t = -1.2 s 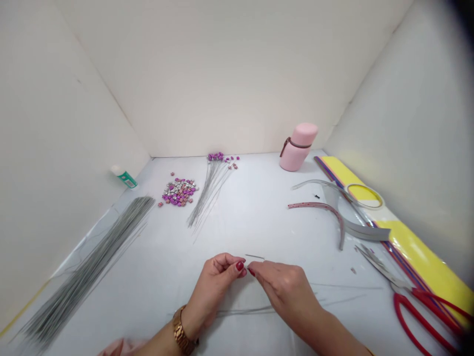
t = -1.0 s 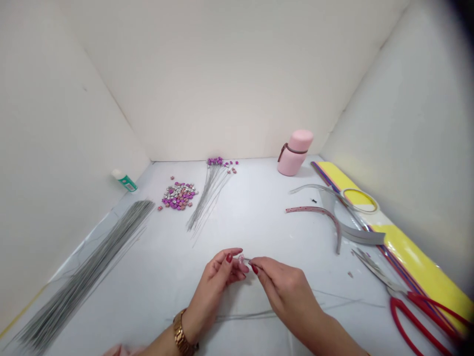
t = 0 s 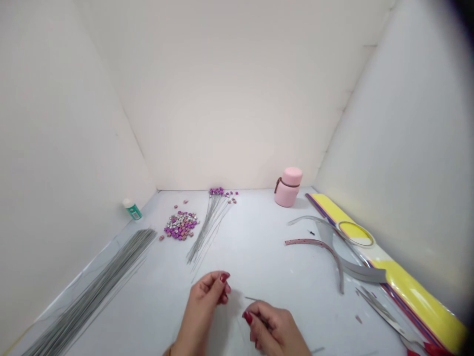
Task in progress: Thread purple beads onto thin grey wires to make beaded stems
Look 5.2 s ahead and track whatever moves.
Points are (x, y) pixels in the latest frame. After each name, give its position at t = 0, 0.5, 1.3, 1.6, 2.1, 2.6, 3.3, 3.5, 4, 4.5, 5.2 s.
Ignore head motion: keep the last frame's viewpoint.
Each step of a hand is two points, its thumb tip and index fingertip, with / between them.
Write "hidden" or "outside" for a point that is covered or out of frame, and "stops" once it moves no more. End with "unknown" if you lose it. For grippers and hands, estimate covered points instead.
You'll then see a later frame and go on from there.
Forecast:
thin grey wire: (232, 301) (218, 239) (216, 242) stops
pinkish purple bead: (210, 224) (230, 202) stops
pinkish purple bead: hidden hidden hidden (194, 242) (234, 290) (238, 295) (250, 306) (248, 302) (250, 305) stops
left hand: (230, 277)/(233, 281) (215, 247)/(217, 256) (185, 240)/(189, 236) (195, 244)/(196, 239) (233, 286)/(238, 289) (236, 292)/(241, 289) (249, 311)/(254, 307) (247, 308)/(253, 305) (249, 310)/(256, 305) (248, 309)/(255, 301) (247, 314)/(254, 308)
right hand: (248, 311)/(248, 327) (256, 302)/(255, 320) (254, 308)/(255, 327) (270, 291)/(266, 296) (260, 295)/(259, 304) (256, 299)/(259, 311) (253, 297)/(254, 314) (252, 297)/(253, 314) (253, 300)/(256, 320) (252, 301)/(249, 318) (252, 304)/(256, 321)

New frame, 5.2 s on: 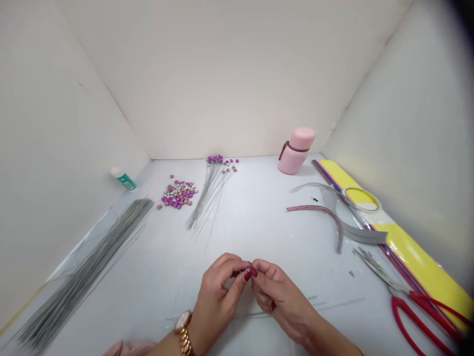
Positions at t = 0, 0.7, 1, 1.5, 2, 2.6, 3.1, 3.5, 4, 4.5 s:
pinkish purple bead: (250, 269) (246, 279) (248, 265) (248, 263) (246, 264) (245, 265) (244, 263) (246, 265) (245, 269) (245, 273)
left hand: (246, 275)/(254, 270) (248, 266)/(248, 279) (246, 271)/(251, 264) (244, 275)/(251, 263) (243, 262)/(248, 261) (241, 264)/(244, 258) (240, 260)/(244, 256) (242, 262)/(246, 262) (243, 265)/(246, 268) (244, 268)/(247, 273)
right hand: (251, 267)/(255, 280) (249, 269)/(254, 285) (253, 261)/(257, 277) (251, 265)/(252, 279) (254, 262)/(251, 276) (256, 272)/(250, 281) (255, 274)/(246, 281) (255, 273)/(245, 281) (257, 277)/(247, 284) (253, 276)/(242, 284)

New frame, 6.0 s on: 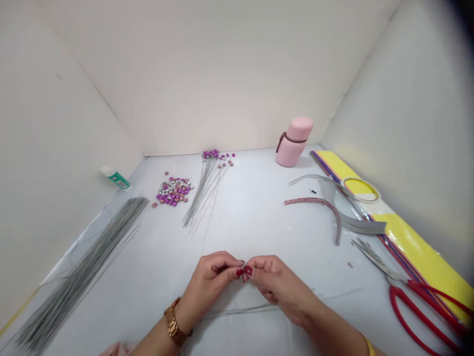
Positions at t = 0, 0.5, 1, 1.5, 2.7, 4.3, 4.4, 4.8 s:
pinkish purple bead: (244, 272) (227, 256) (222, 253) (223, 253) (233, 258) (255, 167) (254, 176) (226, 167)
thin grey wire: hidden hidden (290, 294) (314, 305) (312, 298) (259, 238) (258, 246) (209, 210)
left hand: (243, 267)/(245, 272) (228, 251)/(232, 256) (222, 246)/(226, 247) (222, 248)/(227, 250) (232, 255)/(236, 258) (280, 308)/(274, 302) (268, 285)/(263, 291) (209, 227)/(213, 223)
right hand: (246, 265)/(240, 280) (257, 258)/(248, 261) (233, 312)/(238, 313) (254, 271)/(247, 277) (258, 271)/(240, 262) (257, 245)/(258, 248) (257, 243)/(257, 244) (256, 247)/(253, 250)

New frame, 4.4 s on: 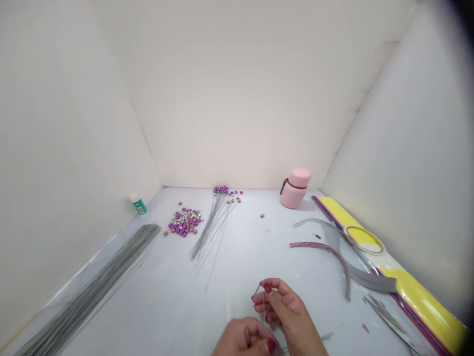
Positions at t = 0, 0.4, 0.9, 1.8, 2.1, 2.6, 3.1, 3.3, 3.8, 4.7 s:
short metal needle: (257, 289) (257, 289) (257, 289) (258, 292) (256, 293) (249, 302) (251, 304) (251, 303) (250, 303) (249, 307)
pinkish purple bead: (262, 216) (238, 205) (242, 206) stops
thin grey wire: (266, 287) (221, 244) (227, 244) stops
pinkish purple bead: hidden hidden hidden (238, 287) (239, 291) (242, 297) (245, 303) (245, 300) (243, 296) (245, 303)
left hand: (276, 337)/(271, 347) (218, 261)/(221, 258) (197, 234)/(201, 236) (235, 289)/(239, 283) (237, 293)/(239, 286) (241, 301)/(247, 291) (249, 307)/(249, 298) (246, 303)/(248, 296) (241, 295)/(245, 299) (244, 300)/(249, 309)
right hand: (265, 284)/(264, 286) (263, 289)/(260, 293) (268, 286)/(264, 289) (263, 293)/(263, 303) (260, 293)/(257, 298) (257, 307)/(251, 313) (256, 309)/(248, 314) (258, 308)/(250, 313) (257, 309)/(247, 311) (260, 315)/(251, 317)

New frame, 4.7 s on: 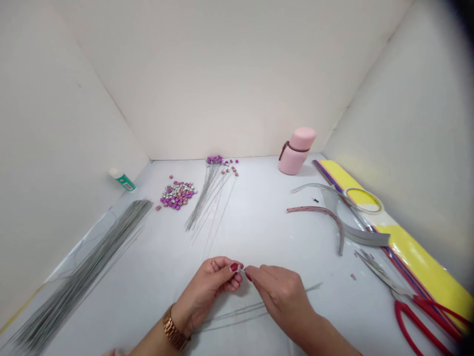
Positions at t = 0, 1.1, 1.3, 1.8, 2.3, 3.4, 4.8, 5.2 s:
pinkish purple bead: (240, 267) (241, 268) (240, 268) (242, 273) (241, 275) (237, 263) (224, 250) (224, 250)
thin grey wire: hidden hidden hidden hidden hidden (249, 312) (298, 278) (310, 289)
left hand: (239, 265)/(244, 272) (241, 265)/(246, 268) (241, 266)/(245, 270) (243, 270)/(246, 276) (242, 272)/(244, 280) (235, 259)/(239, 263) (222, 249)/(226, 249) (222, 250)/(226, 250)
right hand: (255, 276)/(246, 278) (254, 278)/(240, 280) (255, 278)/(242, 282) (254, 280)/(245, 290) (251, 286)/(244, 292) (256, 265)/(249, 269) (252, 280)/(253, 287) (260, 278)/(244, 272)

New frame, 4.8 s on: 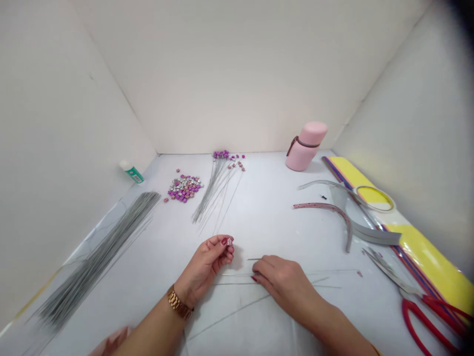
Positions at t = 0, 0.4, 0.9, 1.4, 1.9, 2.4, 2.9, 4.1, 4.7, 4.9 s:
pinkish purple bead: (230, 242) (230, 242) (233, 246) (235, 248) (239, 254) (249, 234) hidden (223, 168) stops
thin grey wire: (304, 272) (317, 282) (321, 281) (323, 281) (321, 278) (292, 270) (295, 276) (212, 209) stops
left hand: (229, 241)/(233, 241) (229, 242)/(233, 242) (232, 244)/(237, 245) (234, 246)/(238, 247) (239, 253)/(242, 256) (250, 259)/(257, 253) (292, 312)/(290, 316) (189, 201)/(191, 200) (227, 238)/(231, 235) (227, 239)/(231, 236)
right hand: (257, 272)/(258, 278) (266, 269)/(250, 263) (272, 265)/(254, 254) (271, 264)/(253, 254) (267, 265)/(254, 261) (271, 259)/(260, 256) (306, 229)/(307, 224) (258, 262)/(259, 271) stops

